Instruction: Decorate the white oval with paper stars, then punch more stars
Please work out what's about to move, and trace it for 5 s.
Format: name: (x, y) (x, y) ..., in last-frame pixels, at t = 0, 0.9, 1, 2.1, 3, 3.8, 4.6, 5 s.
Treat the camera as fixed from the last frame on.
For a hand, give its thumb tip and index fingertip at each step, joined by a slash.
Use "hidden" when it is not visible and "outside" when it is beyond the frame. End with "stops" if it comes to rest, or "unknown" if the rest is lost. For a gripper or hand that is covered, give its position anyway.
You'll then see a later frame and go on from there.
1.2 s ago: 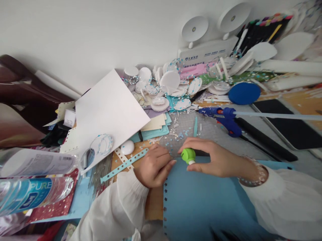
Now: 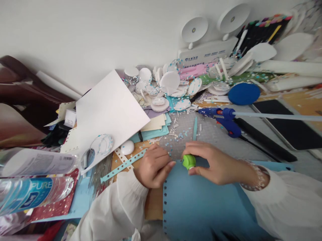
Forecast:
green paper punch: (189, 161) (188, 163) (187, 163) (187, 156) (191, 152) (186, 158) (185, 160) (186, 161)
large blue perforated paper sheet: (216, 200) (216, 200) (216, 200) (216, 199) (205, 197) (205, 198) (208, 202) (208, 202)
left hand: (174, 163)/(170, 171) (197, 180)/(185, 163) (197, 179)/(186, 163) (181, 162)/(174, 172) (170, 157)/(163, 168) (173, 162)/(177, 163) (190, 180)/(178, 156) (196, 178)/(179, 163)
right hand: (186, 170)/(188, 164) (189, 168)/(187, 166) (189, 167)/(188, 167) (184, 165)/(184, 158) (188, 163)/(182, 150) (184, 168)/(178, 156) (184, 169)/(182, 162) (186, 166)/(184, 163)

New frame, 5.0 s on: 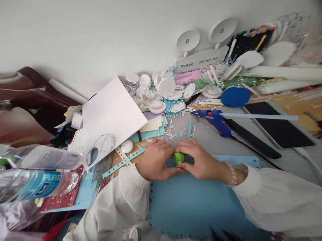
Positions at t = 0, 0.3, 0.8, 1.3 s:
left hand: (188, 173)/(173, 160) (186, 174)/(172, 159) (170, 163)/(164, 165) (176, 168)/(172, 158)

